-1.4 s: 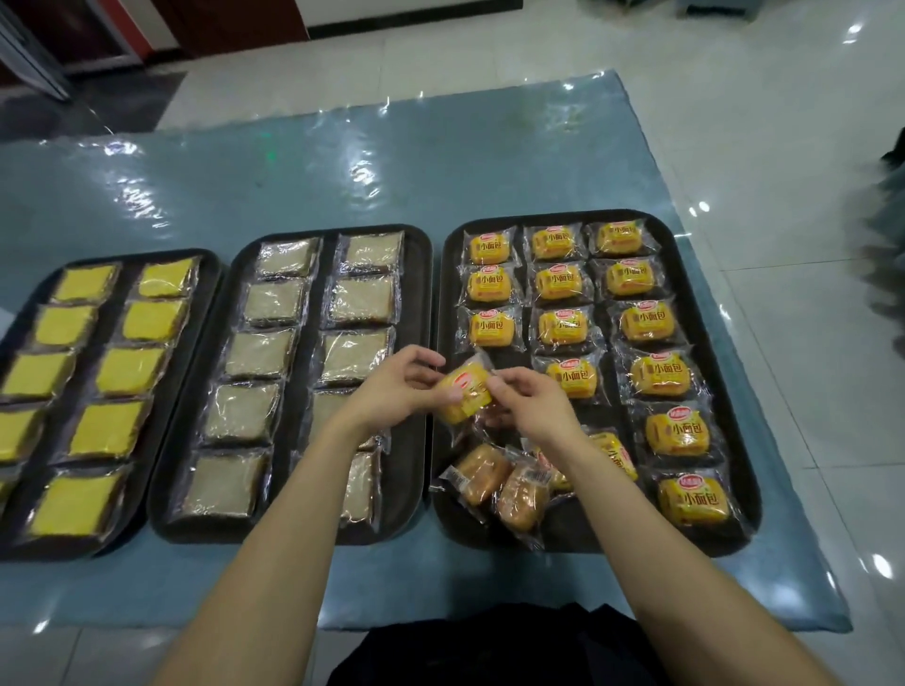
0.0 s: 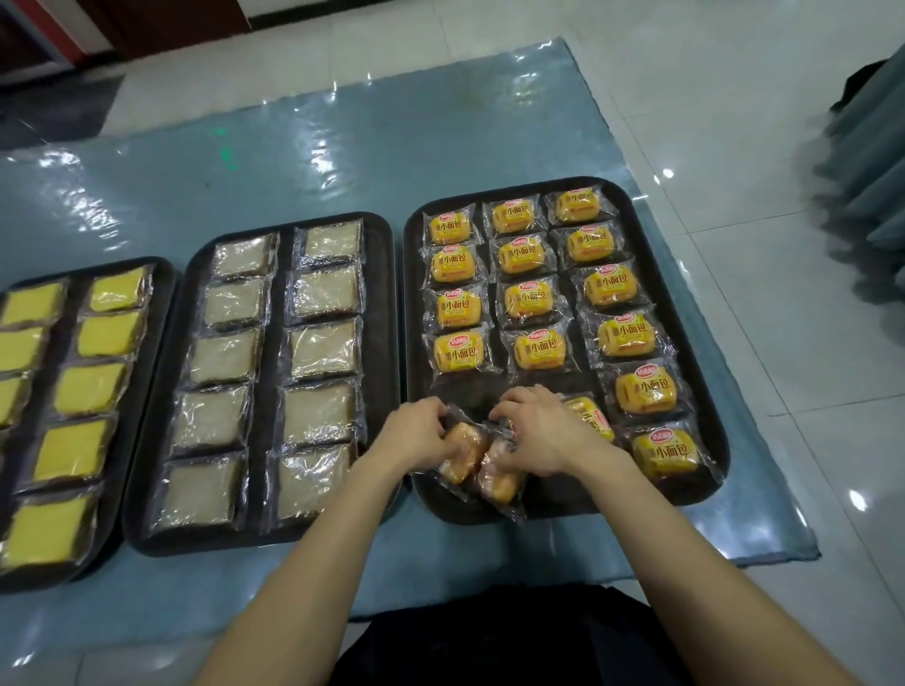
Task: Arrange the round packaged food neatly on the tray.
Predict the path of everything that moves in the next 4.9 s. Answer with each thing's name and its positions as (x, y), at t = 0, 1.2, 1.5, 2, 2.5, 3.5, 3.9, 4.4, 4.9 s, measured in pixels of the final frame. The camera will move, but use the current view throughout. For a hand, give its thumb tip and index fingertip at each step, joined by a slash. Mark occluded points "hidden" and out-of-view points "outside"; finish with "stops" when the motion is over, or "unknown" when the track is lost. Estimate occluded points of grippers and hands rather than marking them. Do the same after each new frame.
yellow wrapped bun: (460, 451) (467, 421) (460, 381) (456, 403) (463, 406) (458, 413) stops
yellow wrapped bun: (501, 474) (503, 482) (503, 482) (503, 482) (503, 482) (512, 486) (488, 482) (430, 482) (442, 480)
yellow wrapped bun: (534, 450) (534, 450) (534, 450) (534, 450) (534, 450) (534, 450) (534, 450) (529, 481) (552, 492)
yellow wrapped bun: (587, 420) (587, 420) (587, 420) (587, 420) (587, 420) (589, 428) (571, 448) (577, 436) (603, 404)
left hand: (464, 450)/(446, 417) (458, 388)/(446, 367) (435, 376)/(423, 361) (438, 415)/(421, 370) (444, 422)/(436, 389) (518, 472)/(480, 451) (484, 509)/(479, 465) (535, 507)/(513, 455) (537, 515)/(550, 434)
right hand: (491, 460)/(491, 409) (478, 378)/(474, 365) (485, 397)/(492, 374) (485, 438)/(502, 400) (501, 456)/(506, 419) (572, 426)/(582, 409) (557, 482)/(587, 439) (591, 473)/(604, 413) (621, 436)/(628, 373)

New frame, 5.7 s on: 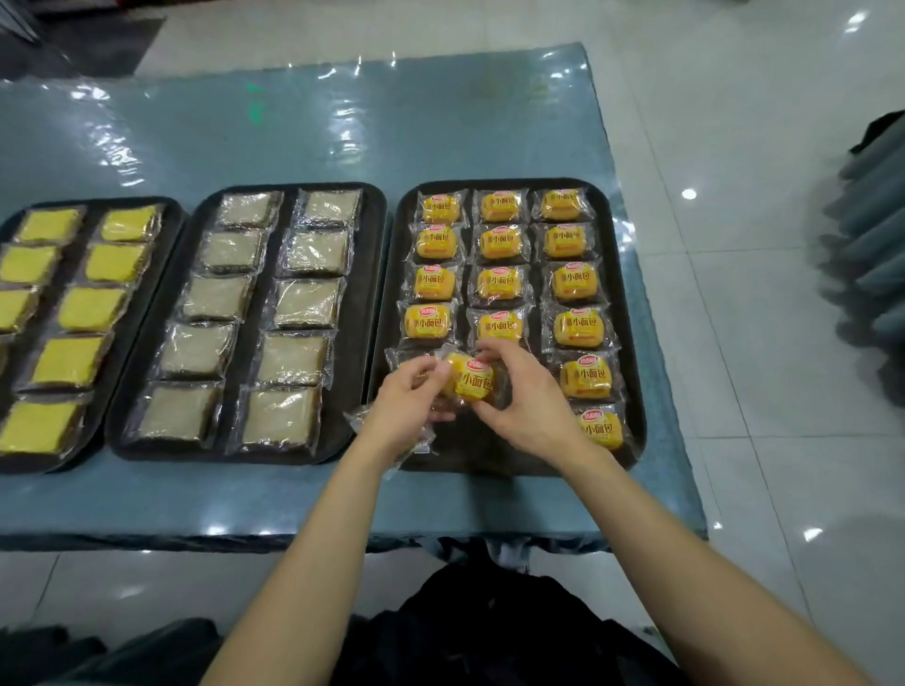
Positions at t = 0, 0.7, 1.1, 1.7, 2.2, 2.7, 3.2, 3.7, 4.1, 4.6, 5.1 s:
yellow wrapped bun: (426, 435) (358, 412) (358, 412) (358, 412) (358, 412) (358, 412) (369, 421) (359, 430) (432, 404) (456, 395) (469, 390)
yellow wrapped bun: (470, 376) (481, 364) (488, 389) (478, 370) (498, 374) stops
left hand: (447, 361)/(451, 365) (456, 329)/(457, 334) (474, 348)/(468, 349) (452, 362)/(453, 360) (471, 361)/(468, 362) (475, 363)/(462, 351) (403, 419)/(394, 381) (393, 421)/(386, 376) (445, 369)/(457, 359) (456, 355)/(456, 357) (462, 379)/(460, 379)
right hand: (474, 405)/(480, 341) (487, 372)/(499, 368) (495, 367)/(494, 366) (485, 377)/(494, 369) (522, 377)/(543, 357) (494, 410)/(498, 370) (446, 407)/(456, 406) (406, 438)/(419, 424) (480, 389)/(482, 388) (502, 398)/(493, 400) (523, 394)/(515, 402)

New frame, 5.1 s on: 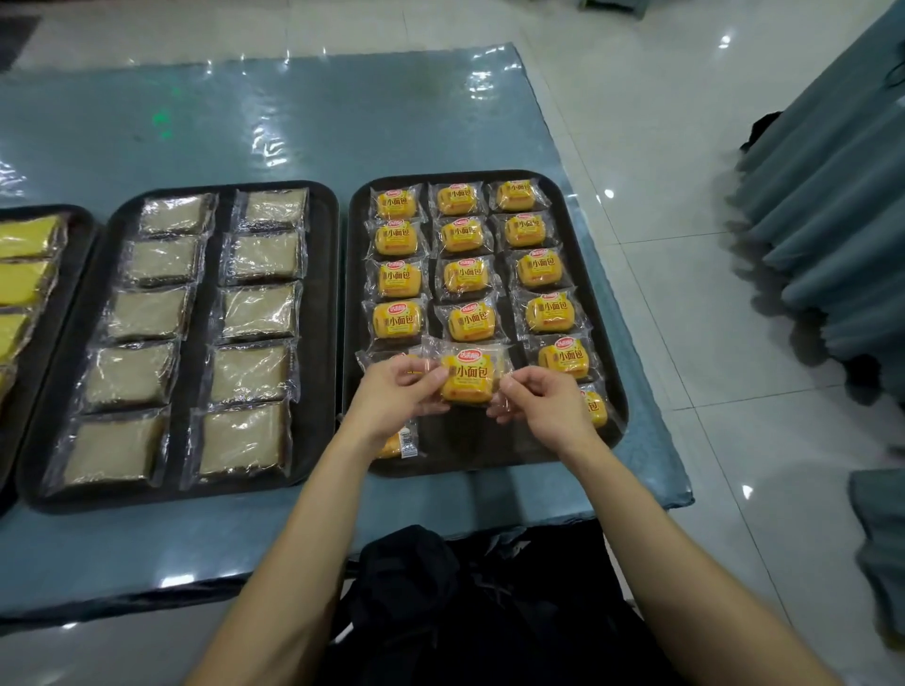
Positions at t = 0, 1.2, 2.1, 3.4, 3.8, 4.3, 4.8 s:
yellow wrapped bun: (390, 444) (390, 444) (390, 444) (381, 438) (381, 441) (396, 403) (407, 392)
yellow wrapped bun: (468, 376) hidden (474, 427) stops
left hand: (445, 373)/(440, 374) (376, 393)/(370, 359) (387, 396)/(376, 347) (346, 455)/(357, 429) (339, 456)/(358, 432) (372, 372)/(372, 366) (376, 374)/(377, 375)
right hand: (507, 382)/(499, 391) (447, 407)/(442, 391) (419, 384)/(406, 346) (384, 456)/(386, 419) (383, 477)/(386, 425) (391, 421)/(396, 391) (424, 361)/(418, 369)

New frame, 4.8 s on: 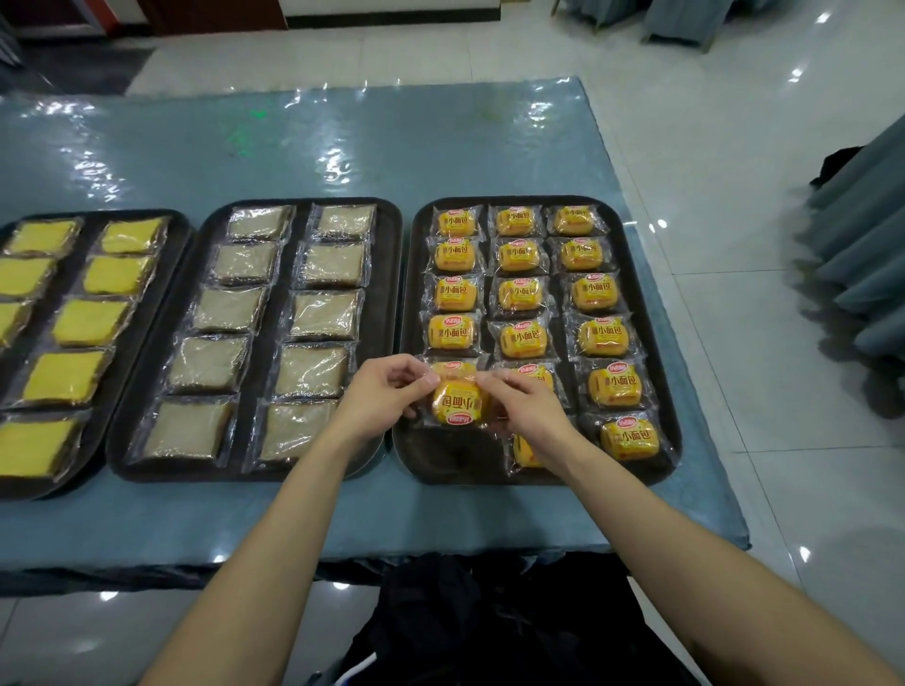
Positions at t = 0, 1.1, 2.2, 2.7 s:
yellow wrapped bun: (458, 402) (454, 415) (452, 433) (451, 433)
left hand: (433, 381)/(433, 382) (440, 386)/(438, 388) (445, 443)/(440, 408) (441, 451)/(442, 403)
right hand: (479, 373)/(473, 379) (473, 392)/(473, 401) (461, 448)/(462, 406) (467, 426)/(475, 402)

